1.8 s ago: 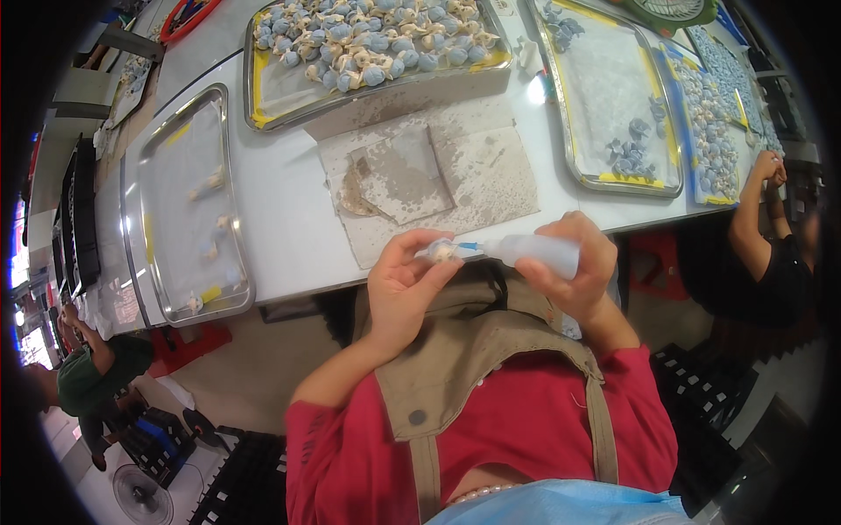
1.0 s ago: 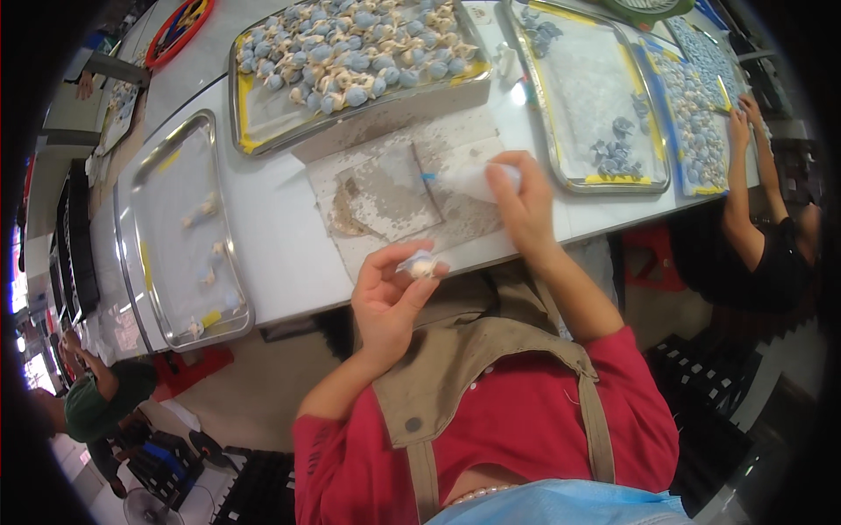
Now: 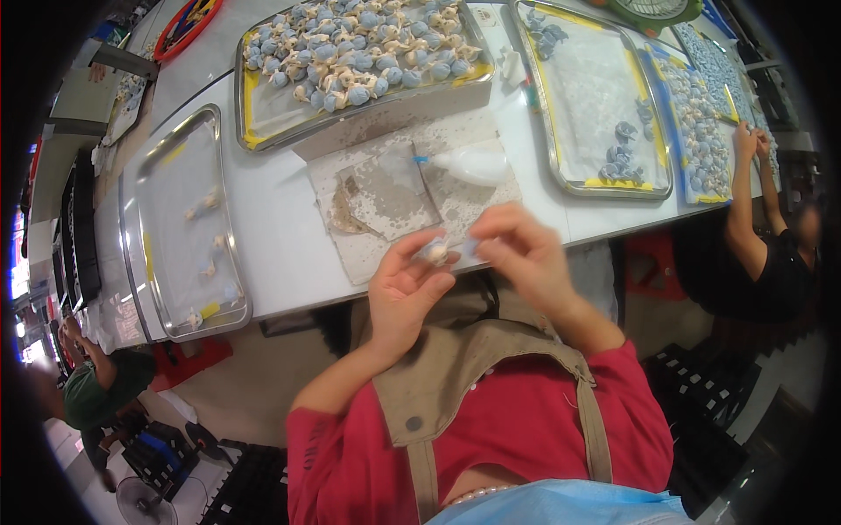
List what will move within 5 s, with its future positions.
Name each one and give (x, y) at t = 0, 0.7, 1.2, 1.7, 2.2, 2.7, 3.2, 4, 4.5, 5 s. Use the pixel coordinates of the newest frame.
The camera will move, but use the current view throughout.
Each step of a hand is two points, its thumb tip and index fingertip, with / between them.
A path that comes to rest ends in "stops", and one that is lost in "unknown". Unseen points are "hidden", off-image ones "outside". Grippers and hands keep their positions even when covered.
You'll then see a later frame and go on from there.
small blue and cream doll head: (435, 251) (434, 257) (436, 256) (431, 262) (434, 261) (436, 266) (446, 280) (445, 279) (423, 288) (283, 275)
small blue doll hair piece: (469, 247) (436, 256) (437, 255) (430, 262) (434, 261) (436, 267) (446, 281) (444, 280) (421, 289) (284, 274)
left hand: (447, 277)/(432, 231) (443, 275)/(431, 233) (442, 273)/(433, 234) (435, 272)/(431, 245) (442, 280)/(432, 242) (439, 282)/(432, 243) (446, 294)/(445, 266) (446, 299)/(442, 266) (433, 303)/(431, 271) (175, 228)/(170, 223)
right hand: (486, 249)/(478, 235) (461, 268)/(457, 253) (463, 266)/(454, 254) (453, 270)/(450, 259) (455, 274)/(454, 260) (453, 276)/(449, 238) (453, 290)/(431, 255) (460, 291)/(434, 256) (446, 291)/(425, 258) (507, 174)/(505, 155)

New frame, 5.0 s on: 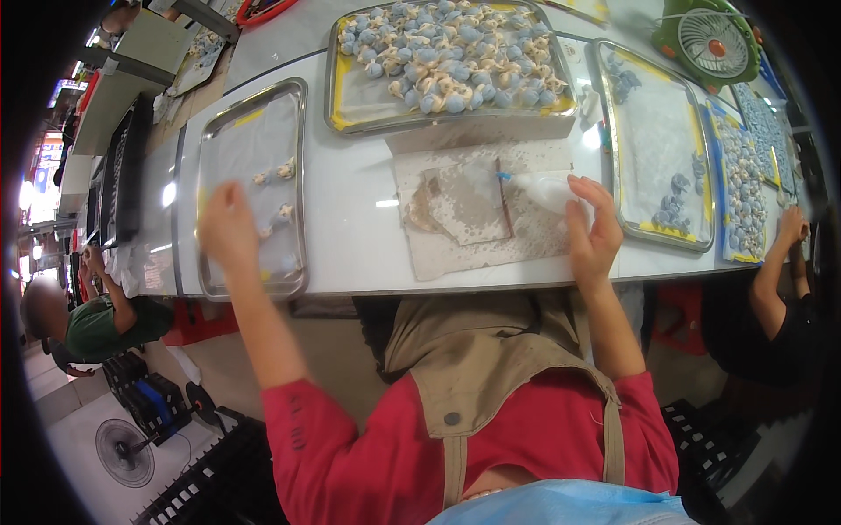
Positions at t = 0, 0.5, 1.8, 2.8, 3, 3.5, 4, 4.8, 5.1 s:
white glue bottle with blue tip: (548, 190) (548, 190) (578, 292) (577, 282) (580, 277) (557, 186) stops
small blue and cream doll head: (354, 258) (256, 231) stops
small blue doll hair piece: (355, 257) (259, 230) stops
small blue and cream doll head: hidden (356, 65) (491, 275) (489, 275) (487, 272) (491, 289) (505, 285) (506, 273) (507, 273)
left hand: (237, 190)/(232, 185) (358, 74)/(360, 55) (498, 290)/(492, 257) (492, 282)/(489, 256) (487, 280)/(486, 255) (493, 304)/(499, 269) (508, 295)/(510, 264) (507, 290)/(505, 244) (508, 290)/(508, 253)
right hand: (575, 205)/(577, 186) (573, 201)/(576, 182) (556, 302)/(584, 274) (557, 286)/(582, 267) (565, 275)/(585, 259) (596, 194)/(598, 187) (674, 176)/(674, 162) (521, 288)/(526, 268) (524, 291)/(531, 277)

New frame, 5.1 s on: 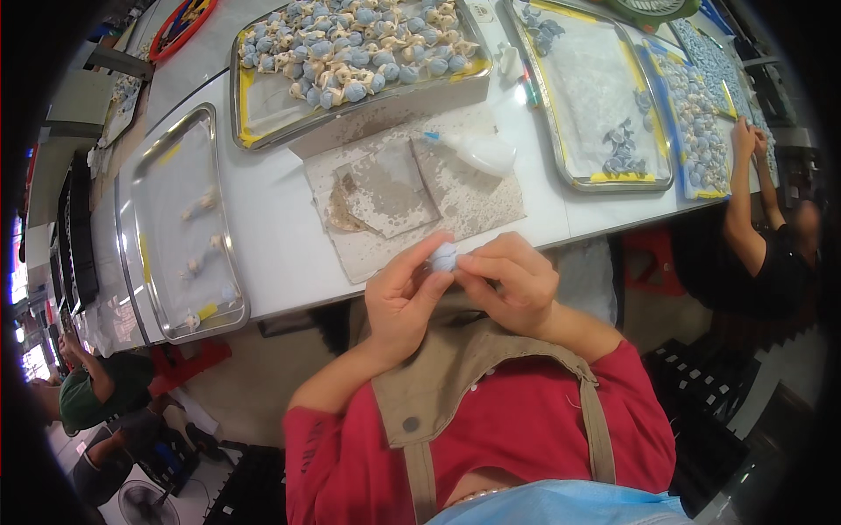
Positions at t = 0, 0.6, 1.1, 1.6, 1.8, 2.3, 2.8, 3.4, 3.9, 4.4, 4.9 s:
white glue bottle with blue tip: (481, 152) (481, 152) (481, 152) (481, 152) (481, 152) (481, 152) (481, 152) (482, 160) (519, 238) (510, 262) (519, 253)
small blue and cream doll head: (444, 257) (452, 274) (456, 290) (438, 281) (444, 275) (304, 267) (211, 261) stops
small blue doll hair piece: (445, 257) (452, 276) (456, 291) (437, 282) (443, 277) (303, 266) (211, 258) stops
small blue and cream doll head: hidden hidden hidden hidden hidden hidden (288, 87) (421, 259) stops
left hand: (447, 276)/(440, 236) (455, 293)/(457, 252) (455, 306)/(459, 274) (442, 296)/(443, 267) (434, 290)/(433, 258) (211, 210)/(204, 200) (295, 94)/(290, 75) (432, 272)/(427, 235) stops
right hand: (466, 273)/(467, 258) (464, 292)/(440, 244) (460, 302)/(440, 260) (454, 288)/(422, 250) (455, 281)/(428, 246) (520, 179)/(515, 167) (526, 175)/(523, 159) (489, 182)/(504, 149) (516, 248)/(531, 219) (494, 276)/(519, 242) (503, 265)/(526, 238)

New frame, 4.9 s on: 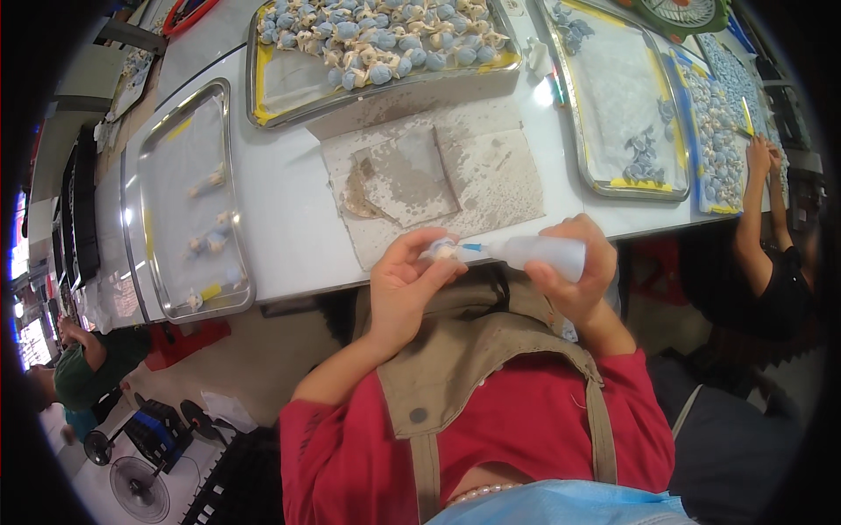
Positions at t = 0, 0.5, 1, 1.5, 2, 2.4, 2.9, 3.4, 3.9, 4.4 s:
white glue bottle with blue tip: (543, 255) (540, 251) (507, 167) (507, 147) stops
small blue and cream doll head: (443, 249) (440, 249) (440, 265) (464, 253) (460, 243) (453, 243) (455, 248) (459, 255) (469, 268) (472, 274)
small blue doll hair piece: hidden hidden hidden hidden (467, 246) (455, 243) (455, 248) (459, 255) (468, 270) (469, 275)
left hand: (449, 263)/(443, 232) (444, 260)/(439, 231) (442, 283)/(437, 242) (462, 268)/(462, 230) (448, 250)/(455, 219) (455, 260)/(450, 219) (456, 259)/(456, 231) (461, 271)/(461, 240) (464, 285)/(467, 252) (468, 295)/(472, 260)
right hand: (522, 264)/(547, 238) (522, 255)/(544, 232) (537, 161)/(541, 152) (622, 141)/(619, 124) (475, 257)/(480, 233) (477, 260)/(475, 249) (478, 262)/(479, 252) (482, 260)/(484, 248) (474, 284)/(452, 239) (477, 289)/(460, 240)

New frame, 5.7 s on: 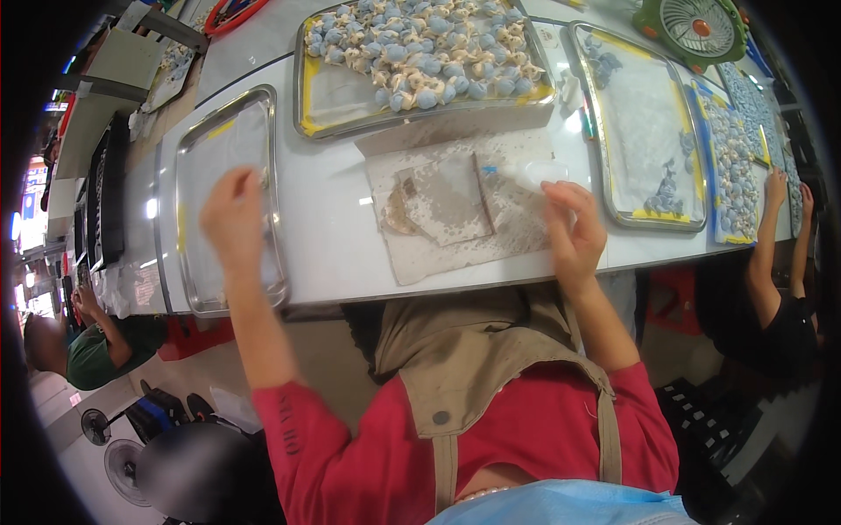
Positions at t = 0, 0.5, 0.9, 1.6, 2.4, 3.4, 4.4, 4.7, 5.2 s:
small blue and cream doll head: hidden hidden (378, 87) (424, 236) (466, 255) outside hidden hidden hidden
left hand: (255, 180)/(247, 173) (365, 94)/(362, 82) (385, 99)/(382, 85) (409, 237)/(420, 213) (462, 261)/(457, 224) (388, 261)/(384, 242) (395, 271)/(405, 260) (400, 268)/(410, 259) (385, 128)/(378, 123)
right hand: (550, 206)/(550, 190) (550, 206)/(549, 192) (550, 206)/(549, 191) (543, 193)/(555, 160) (533, 228)/(547, 194) (529, 6)/outside (564, 80)/(564, 71) (602, 172)/(604, 161) (591, 189)/(593, 178)

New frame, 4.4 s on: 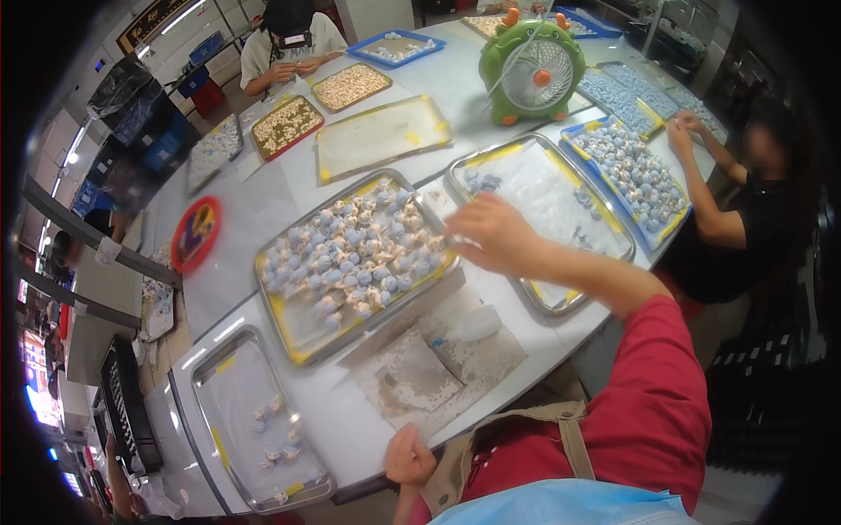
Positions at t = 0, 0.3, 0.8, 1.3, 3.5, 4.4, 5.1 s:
white glue bottle with blue tip: (473, 328) (473, 328) (473, 328) (473, 328) (523, 401) (512, 366) (467, 325)
small blue and cream doll head: hidden hidden (323, 314) (320, 311) (464, 422) (460, 419) (471, 412)
left hand: (409, 438)/(412, 429) (411, 435)/(415, 427) (354, 346)/(347, 344) (328, 316)/(314, 306) (478, 426)/(461, 405) (464, 424)/(457, 404) (471, 420)/(465, 400)
right hand: (457, 242)/(454, 235) (521, 291)/(516, 284) (522, 306)/(518, 299) (518, 311)/(515, 304) (514, 411)/(524, 384) (508, 364)/(512, 347) (581, 277)/(576, 266)

